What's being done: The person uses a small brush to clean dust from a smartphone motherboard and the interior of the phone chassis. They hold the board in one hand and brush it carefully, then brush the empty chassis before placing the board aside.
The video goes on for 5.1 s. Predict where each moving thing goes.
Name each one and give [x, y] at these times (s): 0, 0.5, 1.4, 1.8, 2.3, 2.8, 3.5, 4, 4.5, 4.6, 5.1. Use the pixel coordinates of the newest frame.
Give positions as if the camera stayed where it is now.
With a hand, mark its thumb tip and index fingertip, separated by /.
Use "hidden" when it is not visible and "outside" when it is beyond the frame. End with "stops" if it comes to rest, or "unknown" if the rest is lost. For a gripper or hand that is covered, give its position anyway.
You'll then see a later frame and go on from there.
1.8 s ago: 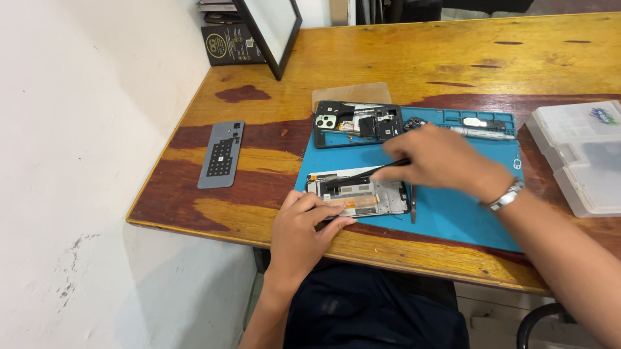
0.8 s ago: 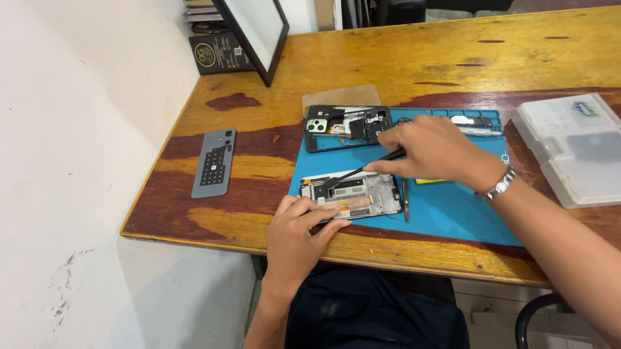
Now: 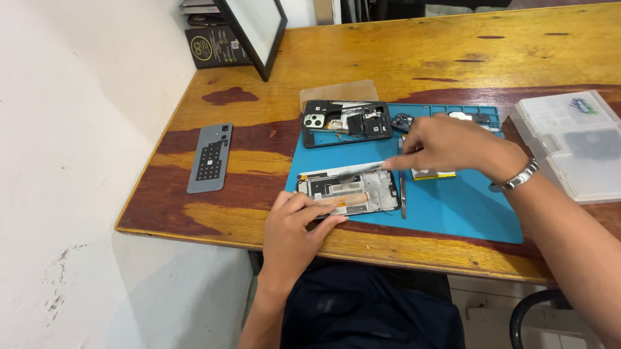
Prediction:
small black brush: [380, 166] [388, 162] [382, 172] [342, 201] [342, 179] [345, 171] [368, 168] [365, 190] [368, 189] [361, 192] [372, 188]
left hand: [344, 219]/[332, 205] [344, 218]/[333, 204] [355, 223]/[319, 179] [346, 213]/[335, 194] [339, 203]/[337, 193] [332, 186]/[325, 192] [329, 182]/[323, 182] stops
right hand: [385, 173]/[421, 175] [390, 168]/[432, 172] [391, 185]/[426, 181] [359, 208]/[365, 203] [360, 192]/[368, 192] [356, 184]/[368, 190] [389, 166]/[418, 182] [369, 193]/[401, 205] [378, 190]/[417, 198] [372, 191]/[411, 200] [380, 188]/[415, 194]

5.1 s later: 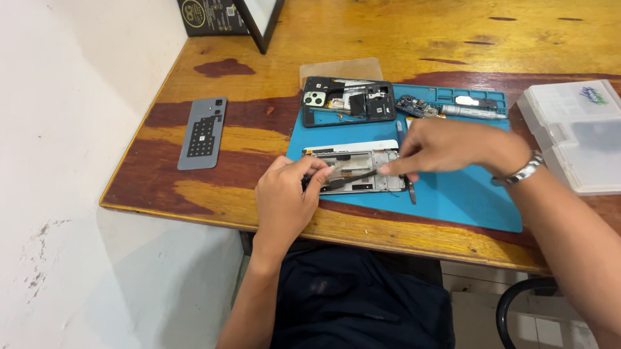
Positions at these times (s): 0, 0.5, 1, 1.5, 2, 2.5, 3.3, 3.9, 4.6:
small black brush: [373, 173] [373, 170] [379, 166] [374, 169] [369, 179] [354, 197] [375, 157] [385, 112] [380, 116]
silver phone chassis with black rim: [354, 172] [355, 173] [353, 172] [354, 171] [354, 172] [351, 173] [354, 177] [335, 154] [286, 150]
left hand: [330, 167]/[323, 166] [327, 167]/[324, 167] [325, 168]/[322, 168] [325, 166]/[321, 168] [332, 166]/[322, 173] [336, 171]/[325, 177] [356, 211]/[329, 186] [331, 166]/[306, 179] [226, 152]/[247, 167]
right hand: [382, 173]/[417, 181] [386, 171]/[420, 181] [390, 168]/[423, 177] [385, 172]/[421, 177] [382, 182]/[412, 187] [369, 209]/[350, 183] [393, 166]/[387, 168] [396, 128]/[407, 137] [387, 150]/[434, 136]

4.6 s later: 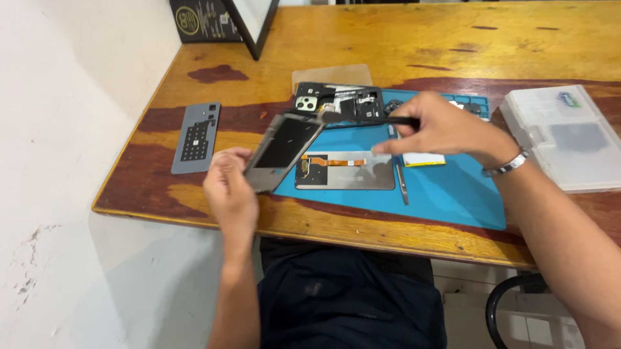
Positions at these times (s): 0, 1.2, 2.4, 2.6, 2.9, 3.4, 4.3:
small black brush: [372, 119] [398, 134] [478, 111] stops
silver phone chassis with black rim: [282, 152] [298, 142] [313, 163] [314, 165] [319, 164] [345, 167] [294, 162]
thin metal scraper with blue end: [399, 167] [399, 167] [406, 167] [399, 170] [386, 161] [340, 70] [306, 137]
left hand: [225, 154]/[244, 169] [276, 150]/[309, 124] [278, 165]/[324, 142] [281, 164]/[324, 140] [285, 161]/[332, 141] [310, 156]/[356, 153] [236, 212]/[260, 140]
right hand: [379, 152]/[423, 139] [408, 171]/[423, 152] [407, 160]/[427, 152] [410, 166]/[429, 151] [408, 160]/[427, 153] [392, 94]/[390, 58] [353, 147]/[364, 170]

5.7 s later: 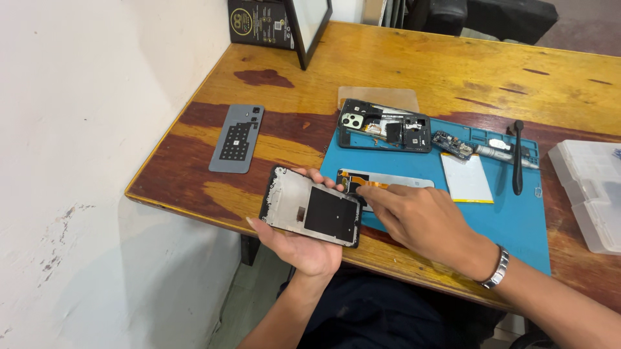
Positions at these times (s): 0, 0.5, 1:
left hand: [245, 219]/[300, 172] [252, 215]/[304, 171] [255, 210]/[303, 169]

